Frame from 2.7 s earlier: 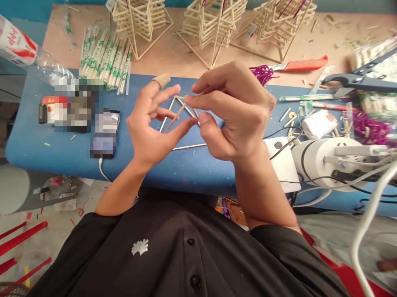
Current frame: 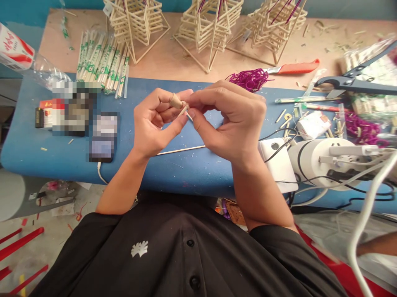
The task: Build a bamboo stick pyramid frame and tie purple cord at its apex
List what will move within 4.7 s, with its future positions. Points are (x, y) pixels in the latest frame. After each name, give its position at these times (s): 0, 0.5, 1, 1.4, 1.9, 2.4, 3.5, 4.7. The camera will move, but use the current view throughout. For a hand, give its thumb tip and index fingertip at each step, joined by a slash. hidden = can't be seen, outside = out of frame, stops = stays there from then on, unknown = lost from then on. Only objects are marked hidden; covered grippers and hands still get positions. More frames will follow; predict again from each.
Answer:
left hand: (192, 127)/(182, 108) (188, 122)/(184, 112) (187, 116)/(185, 112) (189, 114)/(186, 108) (192, 114)/(185, 113) (189, 114)/(182, 100) (192, 119)/(186, 94) (199, 116)/(190, 103)
right hand: (192, 108)/(180, 105) (193, 107)/(182, 105) (193, 108)/(181, 106) (196, 108)/(181, 107) (192, 107)/(181, 111) (192, 108)/(182, 111) (187, 115)/(183, 108) (190, 116)/(191, 119)

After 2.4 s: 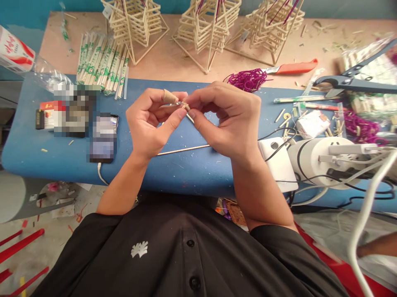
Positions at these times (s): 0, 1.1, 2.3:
left hand: (188, 114)/(181, 101) (191, 120)/(185, 94) (197, 117)/(189, 103)
right hand: (191, 108)/(181, 111) (186, 115)/(182, 108) (189, 116)/(190, 119)

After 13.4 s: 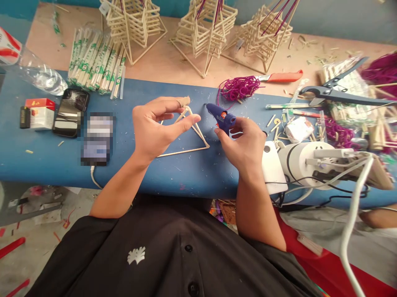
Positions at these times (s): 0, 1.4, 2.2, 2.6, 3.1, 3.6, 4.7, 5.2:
blue hot glue gun: (224, 120) (241, 120) (232, 118) stops
translucent glue stick: (122, 83) (122, 83) (122, 83) (122, 83) (122, 83) (122, 83) (122, 83) (156, 92)
right hand: (216, 130)/(224, 123) (219, 130)/(233, 135) (224, 130)/(224, 124) (228, 137)/(244, 125) (187, 57)/(171, 68) (145, 76)/(140, 71) (187, 67)/(184, 72) (134, 56)/(145, 57)

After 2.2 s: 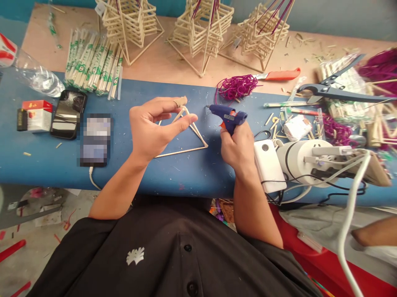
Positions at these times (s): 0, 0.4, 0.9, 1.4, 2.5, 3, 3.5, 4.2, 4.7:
translucent glue stick: (120, 83) (120, 83) (120, 83) (120, 83) (120, 83) (153, 92) hidden (286, 138) (282, 136)
right hand: (222, 129)/(223, 124) (227, 136)/(242, 125) (184, 57)/(167, 69) (143, 77)/(137, 72) (185, 67)/(181, 72) (131, 57)/(142, 57) (276, 18)/(270, 27) (266, 136)/(270, 132) (265, 135)/(269, 133)

